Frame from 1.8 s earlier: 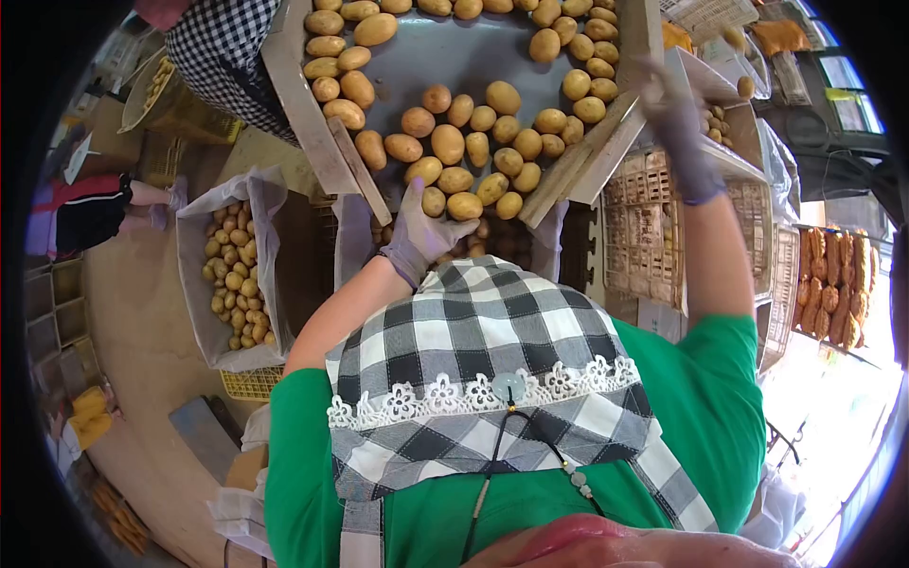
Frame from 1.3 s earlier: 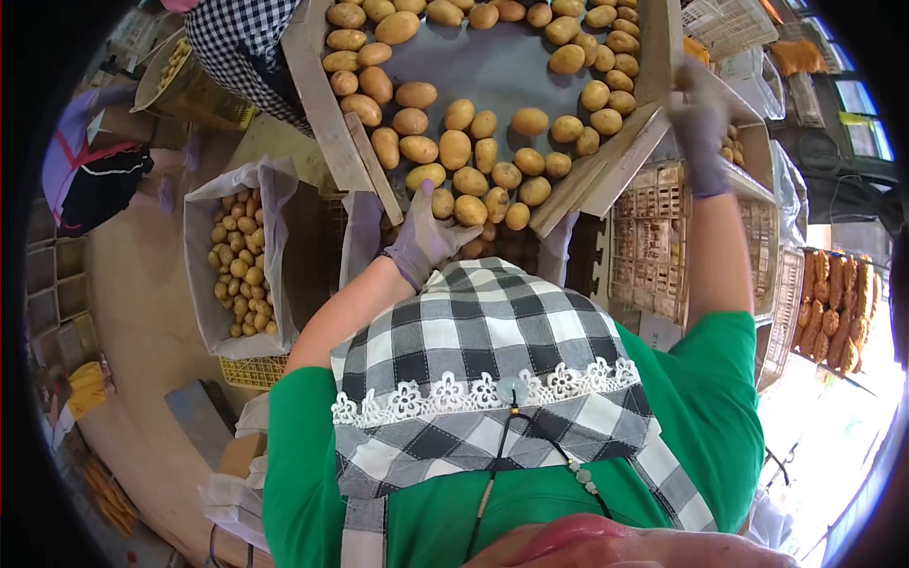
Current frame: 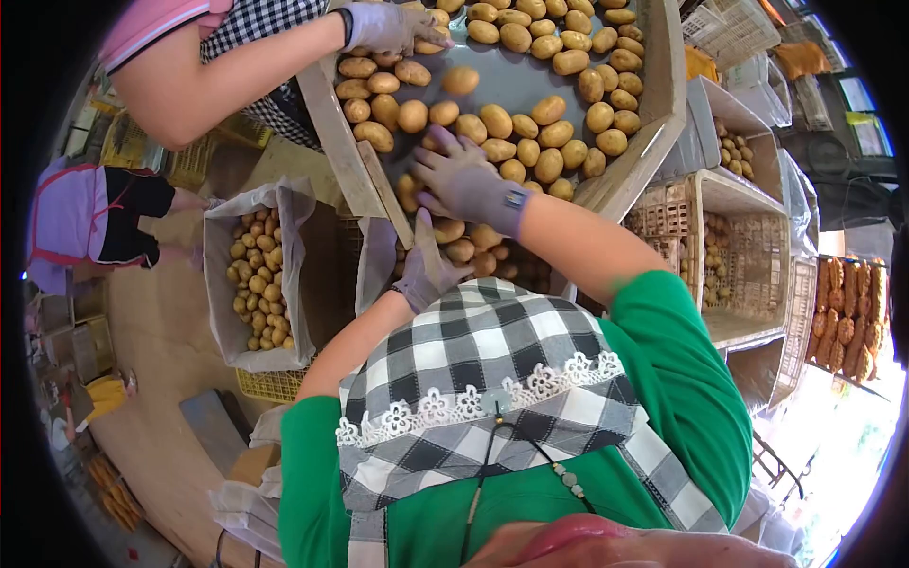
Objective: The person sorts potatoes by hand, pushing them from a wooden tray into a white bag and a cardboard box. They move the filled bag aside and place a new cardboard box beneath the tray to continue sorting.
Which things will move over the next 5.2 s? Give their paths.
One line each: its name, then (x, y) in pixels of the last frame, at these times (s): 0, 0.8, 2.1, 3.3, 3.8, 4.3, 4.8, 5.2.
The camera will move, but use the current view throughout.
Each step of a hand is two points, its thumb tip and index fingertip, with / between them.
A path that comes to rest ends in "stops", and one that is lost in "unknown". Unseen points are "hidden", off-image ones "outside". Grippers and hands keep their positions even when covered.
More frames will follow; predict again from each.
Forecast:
yellow potato: hidden hidden hidden (527, 71) (740, 118) hidden hidden hidden
left hand: (418, 205)/(466, 216) (433, 200)/(486, 221) (453, 195)/(476, 212) (410, 221)/(426, 236) (448, 237)/(458, 225) (431, 206)/(481, 234) (429, 204)/(481, 226) (415, 217)/(462, 233)
right hand: (427, 194)/(415, 164) (711, 115)/(721, 97) (673, 157)/(682, 136) (522, 128)/(516, 93) (733, 111)/(754, 100) (457, 135)/(448, 112) (716, 31)/(751, 27) (431, 184)/(433, 136)

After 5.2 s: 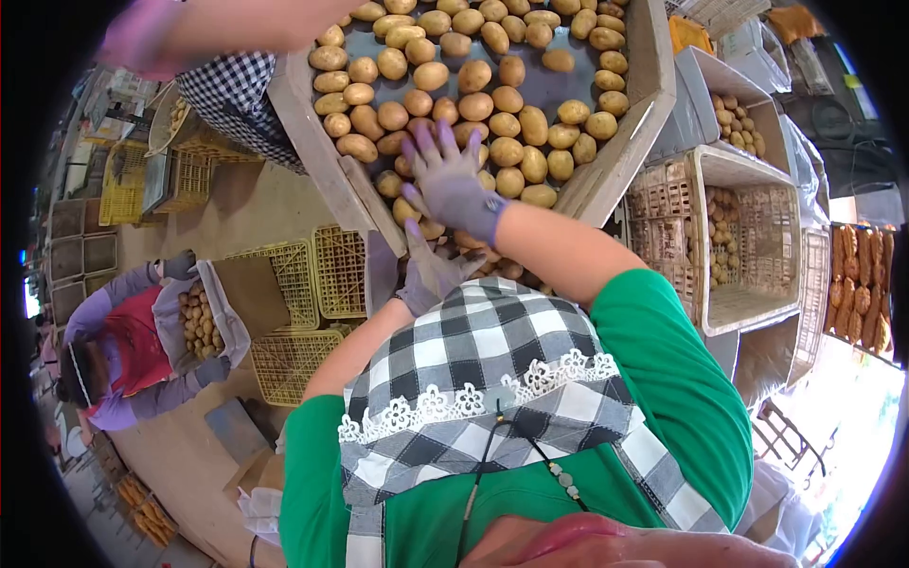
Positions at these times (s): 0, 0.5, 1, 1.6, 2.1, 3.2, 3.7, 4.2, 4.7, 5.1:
left hand: (400, 220)/(453, 230) (463, 246)/(461, 239) (434, 222)/(465, 227) (413, 208)/(467, 217) (429, 205)/(458, 221) (441, 190)/(472, 198) (440, 165)/(461, 193) (444, 163)/(471, 189) (444, 204)/(453, 221) (428, 217)/(449, 219)
right hand: (413, 186)/(409, 139) (438, 224)/(420, 195) (457, 158)/(463, 147) (441, 142)/(439, 136) (625, 85)/(629, 64) (445, 193)/(456, 156) (514, 264)/(516, 264) (591, 202)/(598, 171) (487, 108)/(511, 73) (409, 181)/(391, 149)

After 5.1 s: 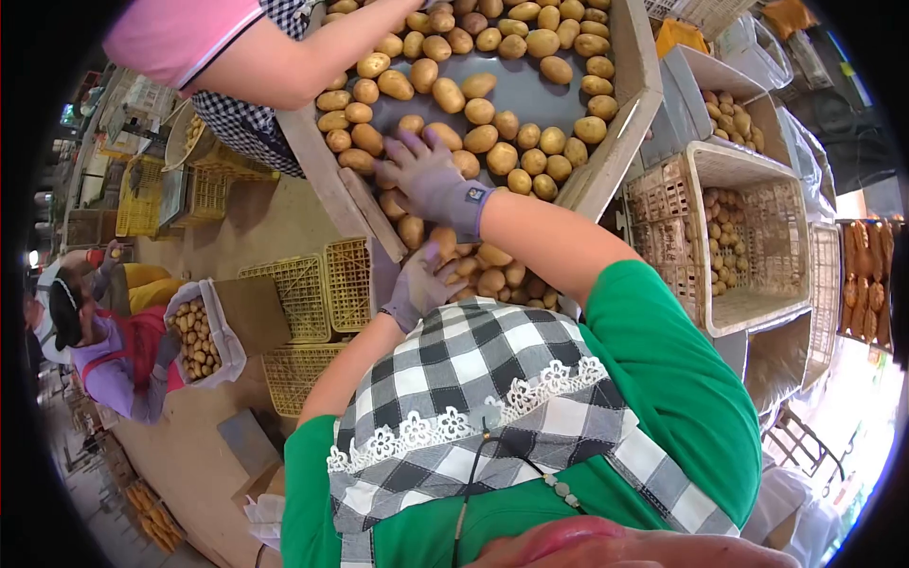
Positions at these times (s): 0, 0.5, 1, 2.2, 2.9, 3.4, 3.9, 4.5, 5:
left hand: (423, 237)/(446, 237) (409, 226)/(461, 243) (432, 237)/(462, 243) (426, 227)/(480, 240) (407, 236)/(472, 243) (420, 230)/(464, 245) (431, 221)/(455, 230) (371, 363)/(360, 350) (403, 423)/(393, 416)
right hand: (403, 202)/(383, 172) (471, 145)/(498, 111) (454, 239)/(431, 213) (410, 143)/(384, 122) (553, 97)/(576, 82) (440, 219)/(428, 182) (443, 208)/(452, 159) (463, 224)/(452, 188) (465, 204)/(454, 173)

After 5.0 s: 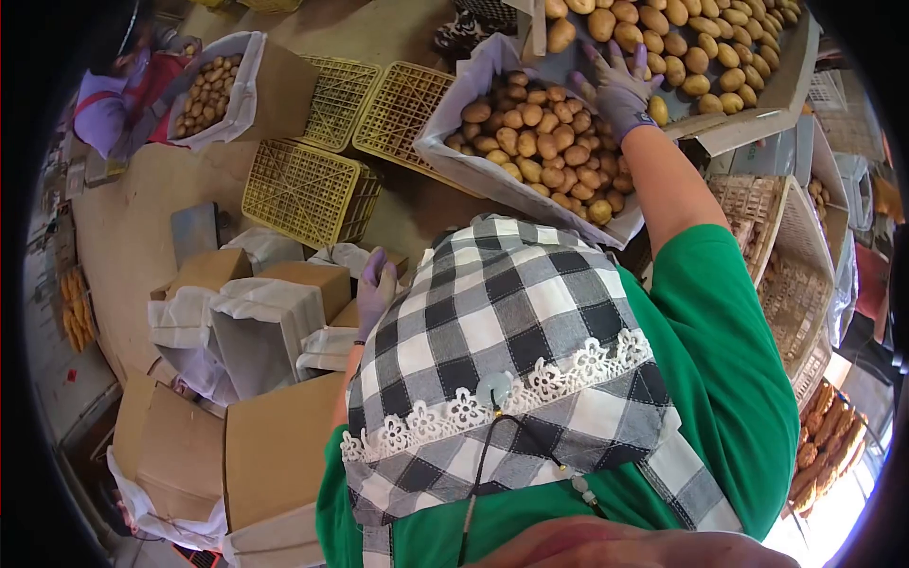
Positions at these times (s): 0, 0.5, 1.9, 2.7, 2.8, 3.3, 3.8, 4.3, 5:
cardboard box with white liner: (277, 327) (277, 327) (277, 327) (277, 327) (277, 327) (283, 342) (281, 307) (474, 224) (485, 154)
left hand: (394, 249)/(382, 239) (450, 186)/(440, 165) (335, 83)/(349, 78) (197, 368)/(182, 381) (210, 403)/(210, 420) (296, 320)/(295, 321) (350, 301)/(342, 299) (569, 232)/(564, 208) (406, 158)/(394, 148)
right hand: (580, 77)/(587, 47) (598, 78)/(607, 50) (574, 78)/(586, 48) (577, 73)/(588, 39) (574, 75)/(583, 39) (578, 76)/(586, 42) (560, 76)/(573, 41) (551, 76)/(563, 40) (550, 74)/(564, 41)

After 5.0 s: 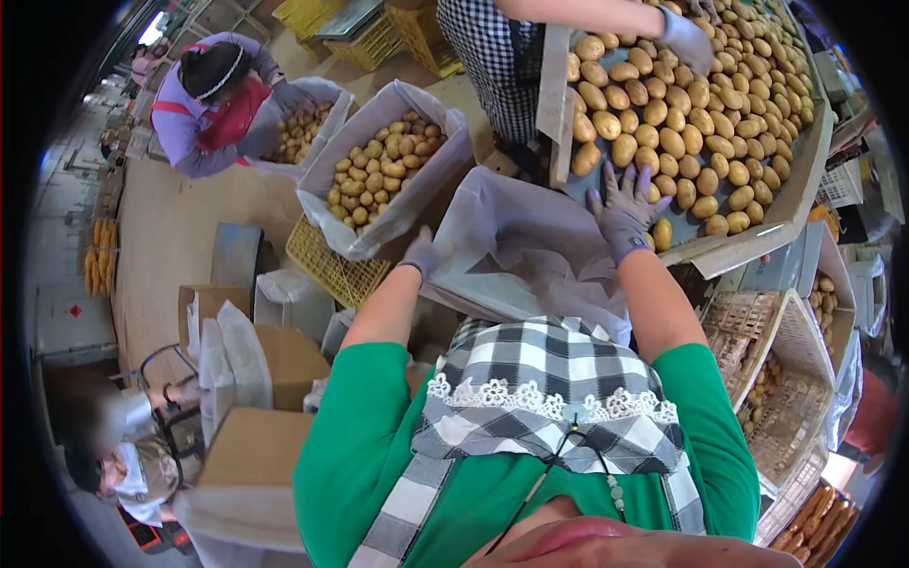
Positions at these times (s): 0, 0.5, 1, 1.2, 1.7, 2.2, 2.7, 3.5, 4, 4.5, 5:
cardboard box with white liner: (525, 258) (557, 237) (614, 271) stops
left hand: (453, 247)/(444, 236) (504, 238)/(503, 224) (577, 203)/(566, 210) (572, 173)/(573, 207) (574, 169)/(599, 205) (578, 179)/(606, 206) (584, 181)/(590, 216) (578, 197)/(587, 210) (587, 194)/(599, 224) (604, 197)/(608, 219) (587, 186)/(603, 223)
right hand: (593, 194)/(609, 165) (596, 197)/(612, 169) (620, 182)/(637, 162) (618, 144)/(637, 121) (699, 150)/(723, 149) (591, 191)/(601, 159) (629, 219)/(639, 208) (597, 157)/(594, 141) (706, 196)/(713, 177) (607, 163)/(611, 147) (804, 326)/(822, 320)

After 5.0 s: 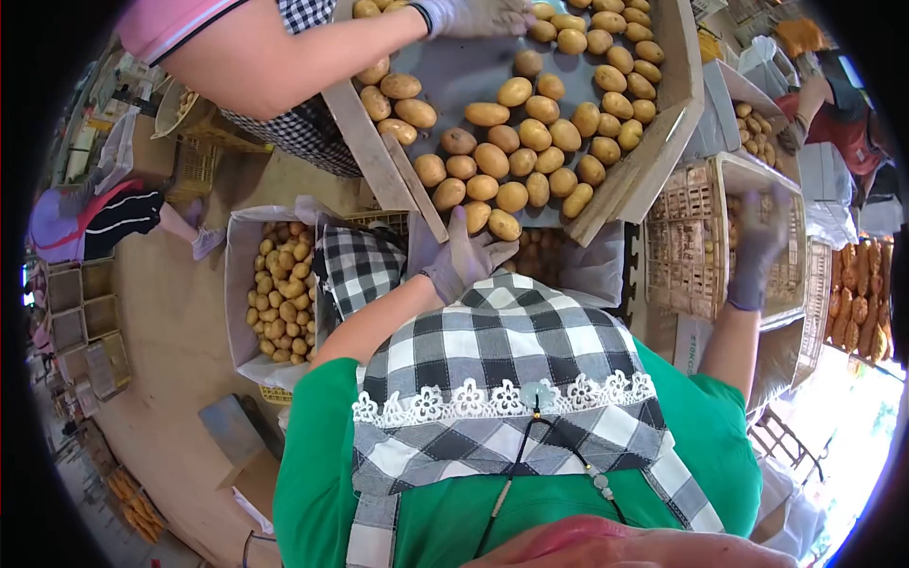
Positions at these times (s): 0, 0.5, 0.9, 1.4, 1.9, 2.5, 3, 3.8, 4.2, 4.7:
yellow potato: hidden hidden hidden hidden hidden hidden hidden (656, 231) (623, 214) (619, 217)
left hand: (455, 201)/(493, 216) (458, 201)/(497, 224) (457, 194)/(499, 219) (451, 200)/(490, 225) (463, 204)/(493, 229) (468, 182)/(517, 220) (474, 193)/(530, 223) (454, 186)/(487, 192) (442, 182)/(476, 188) (445, 185)/(477, 188)
right hand: (740, 182)/(755, 167) (474, 185)/(470, 171) (752, 210)/(766, 199) (551, 132)/(554, 111) (579, 158)/(582, 138) (711, 81)/(731, 67) (498, 121)/(483, 83) (666, 229)/(660, 210) (630, 218)/(620, 195) (627, 214)/(612, 198)

